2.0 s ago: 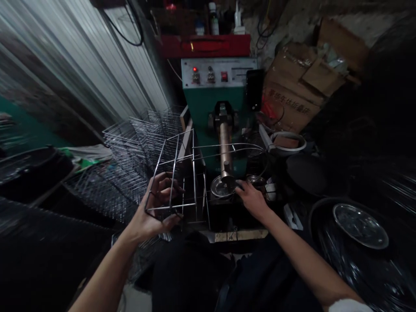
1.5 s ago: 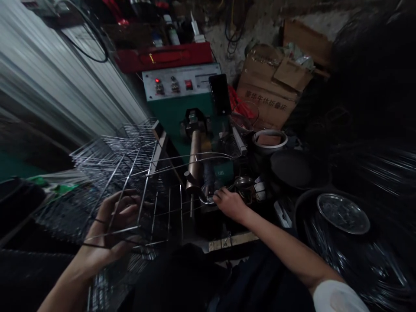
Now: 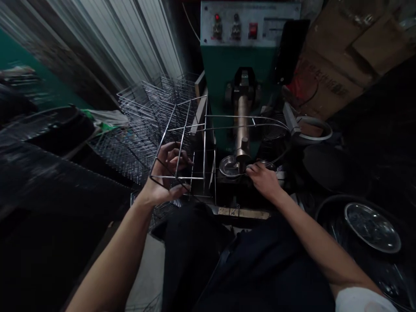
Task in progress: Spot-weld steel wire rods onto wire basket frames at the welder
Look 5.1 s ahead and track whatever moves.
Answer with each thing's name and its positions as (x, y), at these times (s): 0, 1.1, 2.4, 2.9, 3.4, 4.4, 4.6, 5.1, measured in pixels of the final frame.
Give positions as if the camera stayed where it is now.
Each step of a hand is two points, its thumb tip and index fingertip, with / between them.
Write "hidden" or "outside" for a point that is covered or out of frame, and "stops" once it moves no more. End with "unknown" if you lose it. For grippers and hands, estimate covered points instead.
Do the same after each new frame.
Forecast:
wire basket frame with arched handle: (188, 149) (181, 183) hidden hidden hidden hidden hidden hidden
wire basket frame: hidden hidden hidden hidden (234, 212) (228, 194) (228, 190) (230, 183)
U-shaped steel wire rod: hidden hidden hidden (366, 277) (412, 249) (246, 189) (246, 186) (248, 180)
left hand: (191, 187)/(182, 146) (162, 238)/(157, 178) unknown
right hand: (251, 174)/(247, 174) (264, 228)/(261, 224) (345, 272)/(350, 269) (362, 281)/(367, 280) outside (267, 180)/(277, 187) (266, 177)/(276, 184) (268, 171)/(275, 178)

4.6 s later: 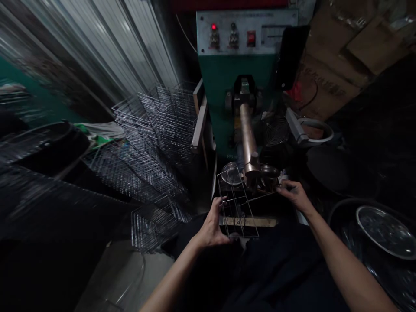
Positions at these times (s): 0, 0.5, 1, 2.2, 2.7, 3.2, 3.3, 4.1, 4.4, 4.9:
wire basket frame: (237, 205) (238, 196) (238, 195) hidden (233, 189) (240, 196) (237, 198) (239, 203) stops
U-shaped steel wire rod: (255, 198) (256, 191) (256, 189) hidden (256, 191) (263, 197) (258, 197) stops
U-shaped steel wire rod: hidden hidden hidden hidden (399, 276) (315, 186) (288, 179) (252, 192) stops
left hand: (235, 237)/(225, 198) (236, 225)/(227, 189) (237, 222)/(227, 187) unknown
right hand: (276, 188)/(287, 194) (277, 181)/(284, 187) (275, 179)/(284, 184) (369, 280)/(367, 275) outside/(415, 287) (354, 185)/(367, 191) (313, 178)/(326, 184) (269, 182)/(280, 188) stops

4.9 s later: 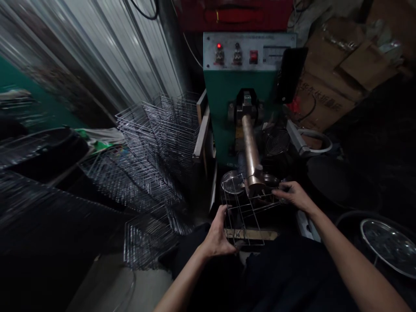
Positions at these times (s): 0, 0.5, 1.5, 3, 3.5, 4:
wire basket frame: (242, 213) (241, 213) (242, 209) (241, 251) (225, 236) (242, 226)
U-shaped steel wire rod: (254, 200) (253, 201) (262, 197) hidden hidden hidden
left hand: (239, 243)/(231, 207) (239, 243)/(231, 206) (240, 241)/(233, 206) (219, 240)/(214, 217) (233, 310)/(238, 239) (242, 276)/(230, 223)
right hand: (271, 191)/(282, 197) (274, 190)/(282, 196) (288, 197)/(290, 198) unknown

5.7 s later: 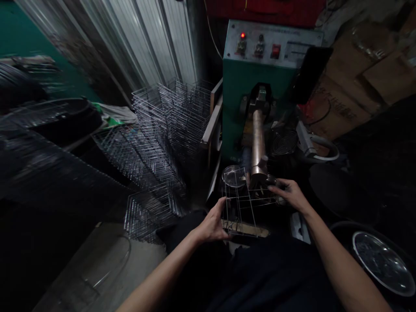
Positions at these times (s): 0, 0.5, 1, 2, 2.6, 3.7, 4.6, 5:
wire basket frame: (240, 202) (241, 201) (241, 201) (239, 193) (240, 191) outside outside outside
left hand: (232, 235)/(229, 200) (233, 233)/(231, 197) (232, 232)/(231, 198) (233, 222)/(229, 190) (235, 216)/(230, 187) outside/(190, 291) (240, 208)/(239, 212) (239, 198)/(236, 203)
right hand: (269, 187)/(279, 193) (269, 187)/(280, 192) (274, 195)/(276, 195) (269, 185)/(276, 191) (270, 182)/(277, 189) (281, 222)/(273, 220) (273, 217)/(271, 218) (267, 205)/(268, 207)

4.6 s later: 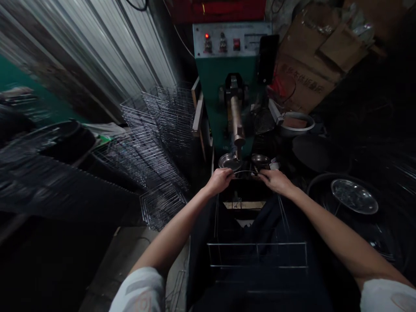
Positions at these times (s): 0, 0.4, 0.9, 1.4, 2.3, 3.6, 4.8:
wire basket frame: (257, 251) (255, 241) (254, 233) (254, 232) (253, 238) (251, 209) (260, 190)
left hand: (233, 175)/(233, 178) (230, 167)/(229, 172) (228, 163)/(227, 168) (228, 163)/(227, 169) (228, 170)/(229, 171) (237, 178)/(230, 178) (239, 173)/(232, 171)
right hand: (259, 176)/(259, 178) (254, 168)/(256, 171) (251, 164)/(254, 169) (251, 163)/(255, 170) (254, 167)/(254, 168) (273, 163)/(268, 159) unknown

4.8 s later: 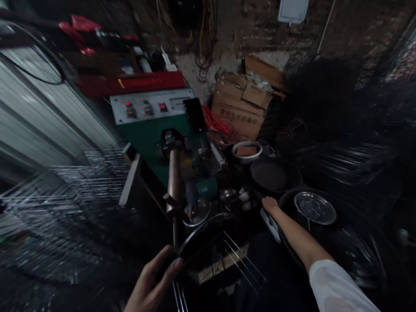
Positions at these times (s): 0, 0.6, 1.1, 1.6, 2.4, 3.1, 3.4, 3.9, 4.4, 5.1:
wire basket frame: (218, 269) (203, 261) outside outside outside outside outside (199, 281) (205, 258) outside
dark-handled hand tool: hidden hidden hidden (254, 304) (246, 306) (238, 308) (238, 300) (259, 210) (251, 197) hidden
left hand: (180, 262)/(177, 254) (170, 273)/(159, 288) outside outside outside outside outside unknown

